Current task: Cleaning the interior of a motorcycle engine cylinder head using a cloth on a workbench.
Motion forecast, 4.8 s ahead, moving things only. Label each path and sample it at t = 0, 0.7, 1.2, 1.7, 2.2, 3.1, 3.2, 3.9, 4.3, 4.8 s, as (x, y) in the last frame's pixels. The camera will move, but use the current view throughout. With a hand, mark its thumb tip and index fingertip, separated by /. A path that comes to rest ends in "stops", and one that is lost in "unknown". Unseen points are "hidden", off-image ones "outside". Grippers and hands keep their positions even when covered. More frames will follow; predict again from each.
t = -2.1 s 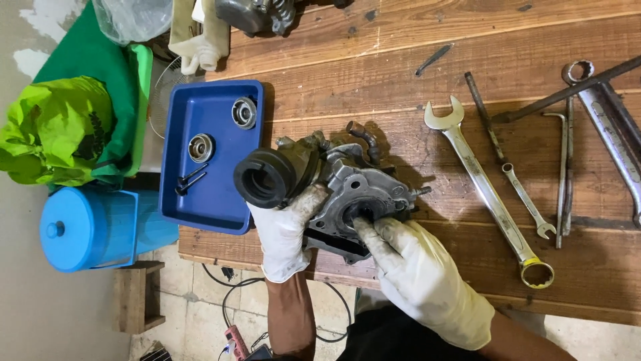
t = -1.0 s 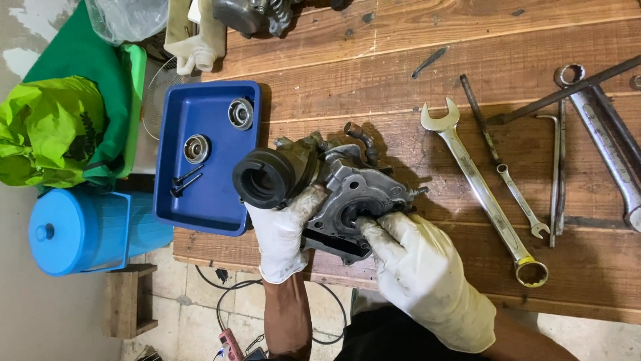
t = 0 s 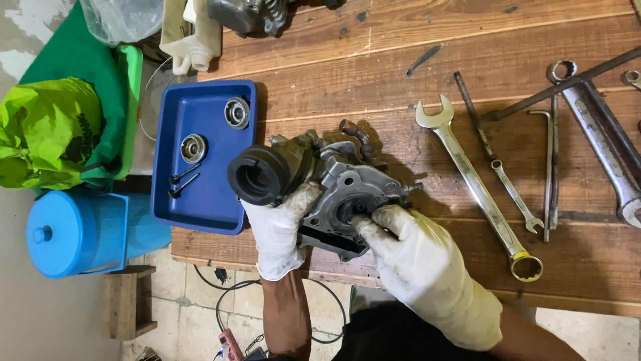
right hand: (384, 249)/(360, 221) (383, 262)/(360, 223) (379, 261)/(363, 226) (376, 260)/(367, 227) (382, 264)/(371, 236) (388, 249)/(370, 216) (391, 249)/(370, 218) (392, 247)/(373, 216) (400, 249)/(377, 219) (404, 246)/(371, 216)

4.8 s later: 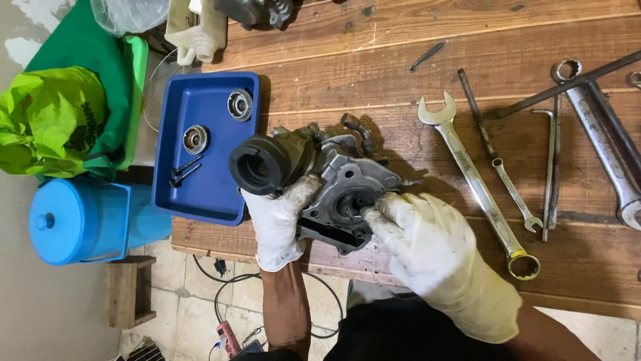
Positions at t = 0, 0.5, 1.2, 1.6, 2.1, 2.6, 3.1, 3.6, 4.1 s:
small flat metal scraper blade: (362, 213) (356, 211) (362, 216) (359, 215) (362, 217) (427, 199) (492, 180) stops
left hand: (314, 176)/(281, 140) (317, 176)/(283, 140) (320, 177)/(283, 140) (316, 176)/(281, 141) (312, 177)/(275, 140) (317, 176)/(278, 132) (306, 176)/(271, 134) (312, 177)/(274, 132) (325, 168)/(297, 139)
right hand: (400, 240)/(369, 209) (388, 240)/(368, 210) (397, 253)/(374, 211) (391, 247)/(369, 211) (388, 254)/(368, 208) (457, 182)/(471, 175) (541, 169)/(547, 151) outside (548, 175)/(583, 144)

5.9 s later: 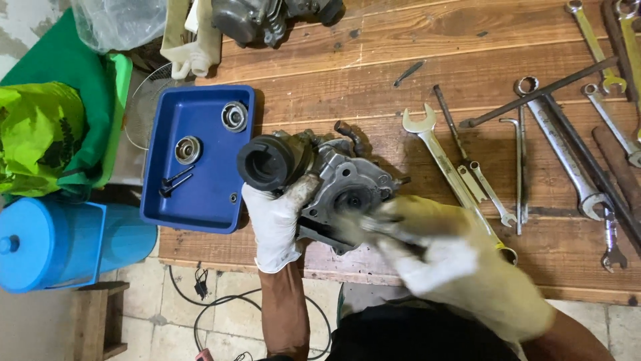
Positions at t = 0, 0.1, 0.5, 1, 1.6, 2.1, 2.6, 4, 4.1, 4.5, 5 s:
motorcycle cylinder head: (325, 187) (325, 186) (320, 183) (318, 181) (315, 183) (314, 184) (321, 187) (320, 186) (320, 186) (319, 186) (312, 184)
small flat metal scraper blade: (471, 183) (471, 183) (471, 183) (471, 183) (471, 183) (471, 183) hidden hidden hidden hidden (364, 214)
worn paintbrush: (386, 226) (440, 206) (590, 154) (597, 160) stops
small combination wrench: (492, 194) (492, 194) (492, 194) (490, 188) (489, 181) hidden hidden (517, 150) stops
left hand: (315, 175)/(292, 143) (315, 175)/(291, 142) (309, 173)/(275, 136) (312, 174)/(273, 135) (306, 175)/(267, 138) (301, 178)/(259, 138) (309, 175)/(277, 143) (307, 176)/(278, 142) (308, 176)/(277, 142) (308, 177)/(275, 142) (301, 177)/(262, 141)
right hand: (392, 217)/(382, 226) (430, 228)/(418, 211) (570, 170)/(584, 139) (503, 174)/(462, 156) (514, 182)/(478, 161) (486, 186)/(475, 152) (464, 185)/(477, 168) (498, 186)/(489, 200) (499, 195)/(488, 201) (504, 193)/(498, 189) (378, 229)/(379, 206)

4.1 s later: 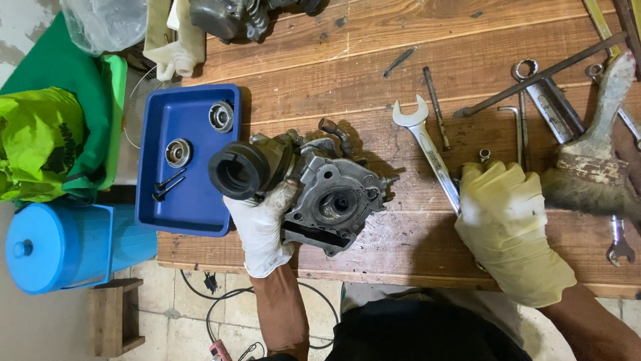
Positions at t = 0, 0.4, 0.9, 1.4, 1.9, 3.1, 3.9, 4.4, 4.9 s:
small flat metal scraper blade: hidden hidden (353, 216) (331, 212) (362, 216) (338, 209) stops
left hand: (292, 180)/(260, 146) (292, 181)/(258, 147) (286, 181)/(246, 145) (286, 186)/(244, 146) (288, 187)/(245, 149) (253, 177)/(245, 154) (291, 185)/(244, 148) stops
right hand: (496, 189)/(484, 197) (502, 186)/(496, 182) (367, 231)/(367, 208) (348, 234)/(352, 214) (378, 215)/(379, 207) (357, 225)/(361, 217) (353, 230)/(353, 211) (360, 225)/(362, 212) (360, 223)/(358, 205)

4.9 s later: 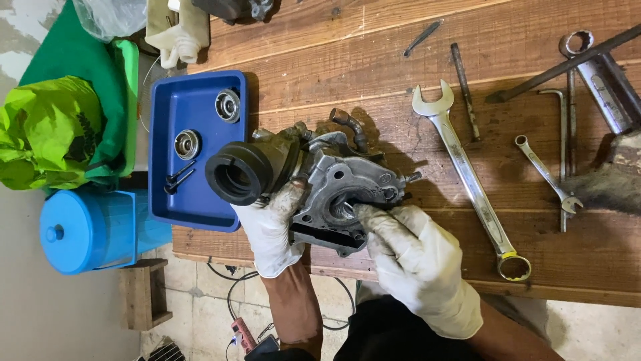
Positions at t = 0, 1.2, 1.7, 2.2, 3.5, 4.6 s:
motorcycle cylinder head: (314, 190) (314, 189) (316, 190) (315, 190) (310, 163) (310, 162)
small flat metal scraper blade: (350, 210) (351, 209) (352, 212) (355, 210) (326, 182) hidden
left hand: (300, 186)/(251, 145) (301, 186)/(253, 146) (301, 188)/(250, 148) (300, 187)/(253, 147) (308, 137)/(311, 114) (312, 139)/(320, 107)
right hand: (373, 226)/(371, 208) (381, 224)/(375, 204) (382, 225)/(377, 206) (384, 222)/(379, 208) (349, 181)/(335, 182) (363, 202)/(340, 179)

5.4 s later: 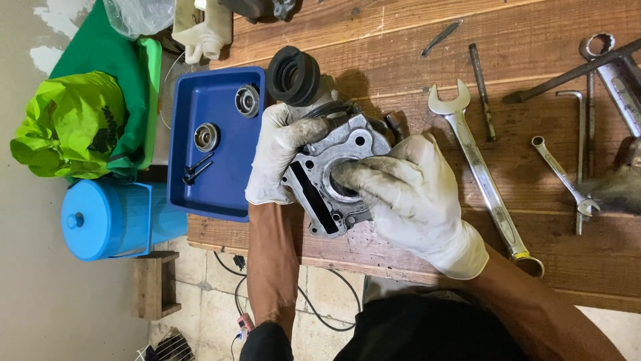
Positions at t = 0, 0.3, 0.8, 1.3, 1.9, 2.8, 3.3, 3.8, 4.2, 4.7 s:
motorcycle cylinder head: (325, 153) (325, 155) (325, 155) (326, 156) (326, 155) (325, 156) (325, 157) (325, 157) (324, 167) (326, 193)
left hand: (328, 129)/(337, 99) (328, 130)/(336, 100) (329, 130)/(336, 100) (329, 133)/(339, 103) (329, 134)/(338, 103) (327, 135)/(338, 103) (326, 135)/(337, 104) (327, 137)/(338, 104) (324, 149)/(324, 128) (323, 185)/(306, 142)
right hand: (367, 182)/(353, 172) (369, 184)/(357, 174) (367, 183)/(355, 172) (367, 188)/(358, 176) (367, 186)/(358, 170) (360, 192)/(344, 178) (365, 197)/(353, 177) (366, 198)/(351, 180) (387, 199)/(382, 188) (379, 245)/(367, 235)

